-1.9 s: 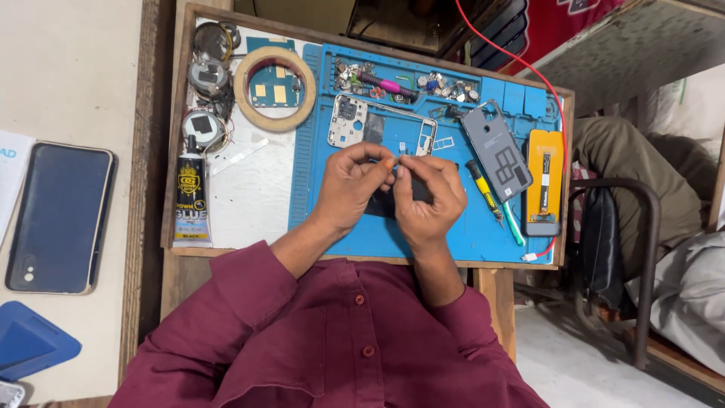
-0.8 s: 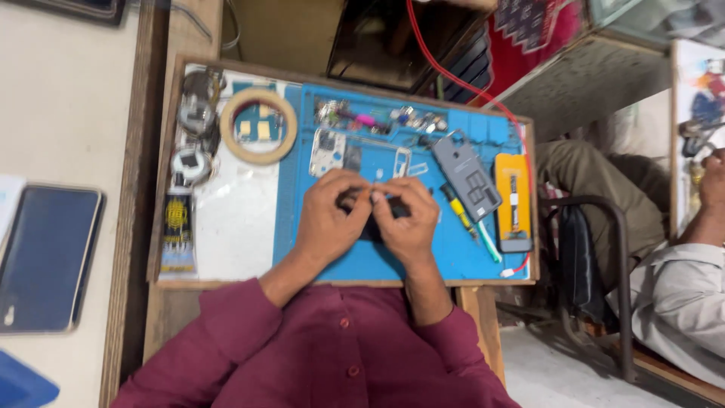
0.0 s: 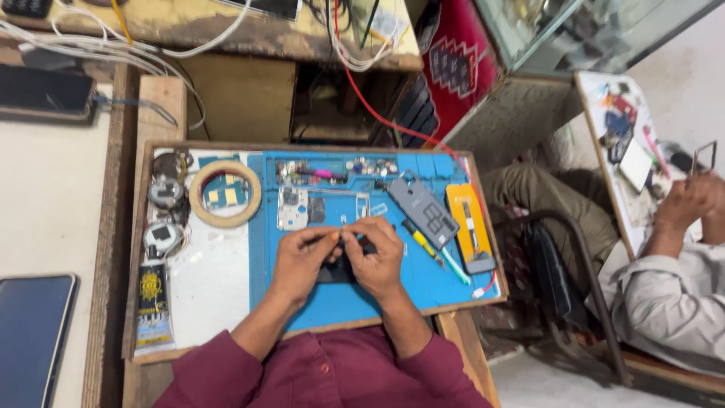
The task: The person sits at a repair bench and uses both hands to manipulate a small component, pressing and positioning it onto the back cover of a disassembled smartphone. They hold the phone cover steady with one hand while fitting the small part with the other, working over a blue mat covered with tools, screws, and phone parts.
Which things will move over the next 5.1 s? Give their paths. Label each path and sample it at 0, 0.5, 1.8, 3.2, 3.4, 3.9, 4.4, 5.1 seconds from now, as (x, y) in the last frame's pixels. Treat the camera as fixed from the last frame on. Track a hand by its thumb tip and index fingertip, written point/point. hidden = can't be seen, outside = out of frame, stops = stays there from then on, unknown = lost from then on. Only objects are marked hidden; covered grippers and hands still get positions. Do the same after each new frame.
small thin silver phone component: (341, 231) (339, 231) (340, 234) (316, 244) (321, 241) (336, 240) (338, 236) (343, 230)
left hand: (337, 235)/(344, 229) (336, 239)/(338, 232) (336, 239)/(341, 237) (305, 244)/(307, 242) (313, 242)/(317, 240) (332, 245)/(334, 246) (330, 239)/(332, 239) (333, 234)/(337, 232)
right hand: (344, 232)/(347, 227) (343, 235)/(344, 228) (342, 241)/(343, 236) (329, 253)/(329, 242) (332, 251)/(333, 242) (343, 246)/(345, 237) (347, 241)/(347, 232) (357, 229)/(354, 220)

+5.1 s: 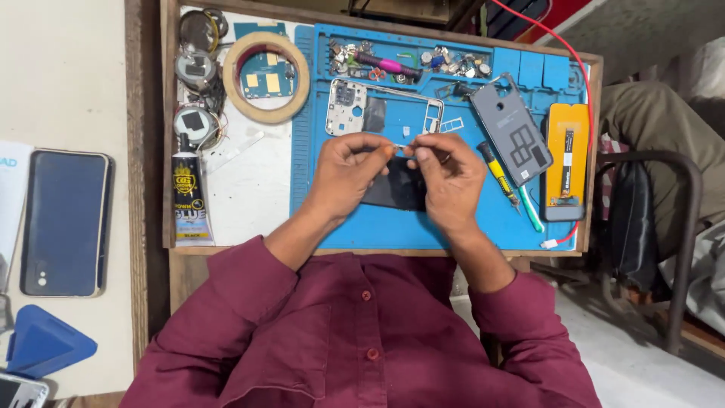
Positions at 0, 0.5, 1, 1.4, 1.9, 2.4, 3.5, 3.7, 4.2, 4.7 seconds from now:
small thin silver phone component: (402, 147) (401, 144) (390, 149) (391, 148) (387, 149) (389, 151) (389, 151) (390, 152) (393, 149) (385, 152)
right hand: (420, 149)/(419, 138) (416, 145)/(411, 141) (419, 142)/(418, 119) (408, 146)/(401, 137) (397, 157)/(396, 145) (392, 161)/(393, 146) (395, 161)/(395, 147) (394, 162)/(395, 148) (407, 149)/(405, 127) (724, 42)/outside

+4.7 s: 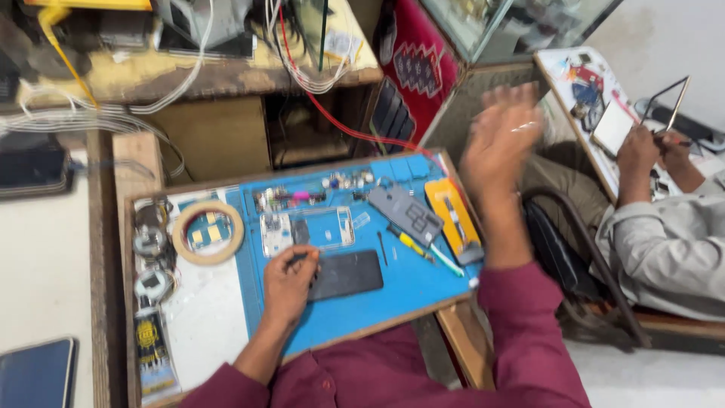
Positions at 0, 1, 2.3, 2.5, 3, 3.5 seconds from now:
right hand: (473, 126)/(477, 106) (334, 252)/(333, 246) (330, 255)/(330, 249) stops

